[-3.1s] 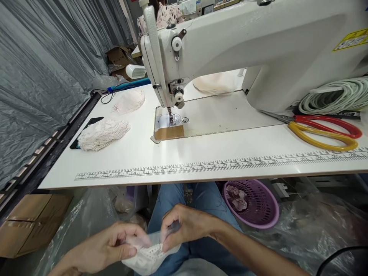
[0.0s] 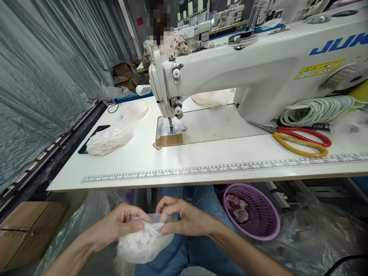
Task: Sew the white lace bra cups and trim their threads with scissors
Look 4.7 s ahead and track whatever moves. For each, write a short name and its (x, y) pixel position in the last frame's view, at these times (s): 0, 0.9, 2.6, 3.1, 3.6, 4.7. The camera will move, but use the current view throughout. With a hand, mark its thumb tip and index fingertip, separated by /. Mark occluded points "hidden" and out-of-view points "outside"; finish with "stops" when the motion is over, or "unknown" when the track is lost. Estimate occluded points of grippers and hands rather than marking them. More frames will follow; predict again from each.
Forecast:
white lace bra cup: (144, 242) (143, 252) (169, 216) (168, 218) (169, 217) (165, 205)
left hand: (148, 223)/(153, 226) (145, 233)/(150, 233) (163, 212)/(156, 201) (159, 216)/(156, 205) (157, 217)/(156, 204) (150, 181)/(152, 187)

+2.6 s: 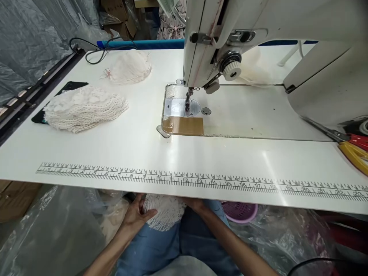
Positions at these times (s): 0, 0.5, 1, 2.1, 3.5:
white lace bra cup: (164, 212) (162, 214) (164, 214) outside (184, 156)
left hand: (158, 209)/(149, 191) (153, 214)/(148, 195) (151, 215)/(148, 195) (163, 238)/(160, 232) (172, 183)/(186, 183)

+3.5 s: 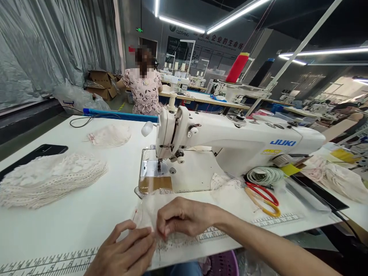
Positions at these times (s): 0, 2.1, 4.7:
white lace bra cup: (158, 219) (167, 231) (160, 168)
left hand: (150, 250)/(161, 247) (157, 248)/(161, 243) (166, 181)/(163, 171)
right hand: (165, 225)/(166, 235) outside/(184, 256) (174, 164)/(173, 168)

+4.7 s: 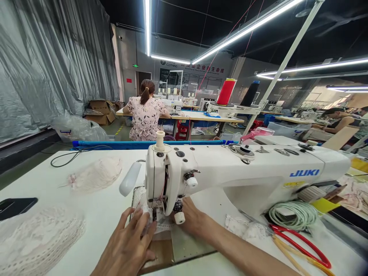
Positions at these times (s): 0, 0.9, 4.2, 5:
left hand: (162, 243)/(159, 224) (139, 244)/(148, 242) unknown
right hand: (173, 206)/(172, 214) (159, 255)/(164, 241) unknown

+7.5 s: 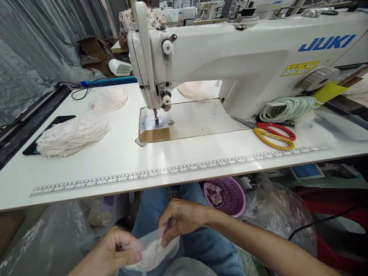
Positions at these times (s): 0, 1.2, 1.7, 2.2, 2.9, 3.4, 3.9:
white lace bra cup: (152, 253) (148, 253) (142, 242) (142, 239) (131, 245) (135, 249) (142, 248)
white lace bra cup: (154, 255) (151, 255) (144, 245) (144, 241) hidden hidden hidden
right hand: (162, 252)/(160, 242) (175, 241)/(164, 235) (162, 240)/(155, 225) (161, 210)/(157, 218) (129, 238)/(128, 241) (138, 247)/(141, 243) (146, 244)/(151, 238)

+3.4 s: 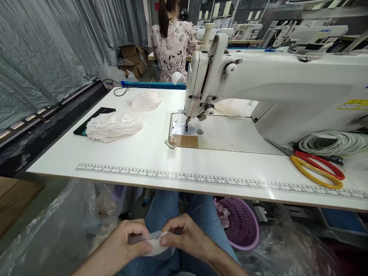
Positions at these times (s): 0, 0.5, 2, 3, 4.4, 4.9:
white lace bra cup: (154, 246) (160, 248) (153, 258) (157, 257) (156, 254) (158, 249)
left hand: (153, 244)/(143, 253) (152, 247)/(152, 254) (145, 262)/(147, 266) (149, 264)/(148, 268) (153, 255)/(147, 260) (157, 252)/(152, 254)
right hand: (160, 245)/(159, 242) (167, 244)/(168, 240) (168, 250)/(167, 246) (160, 255)/(160, 252) (158, 258)/(161, 253) (159, 252)/(160, 246)

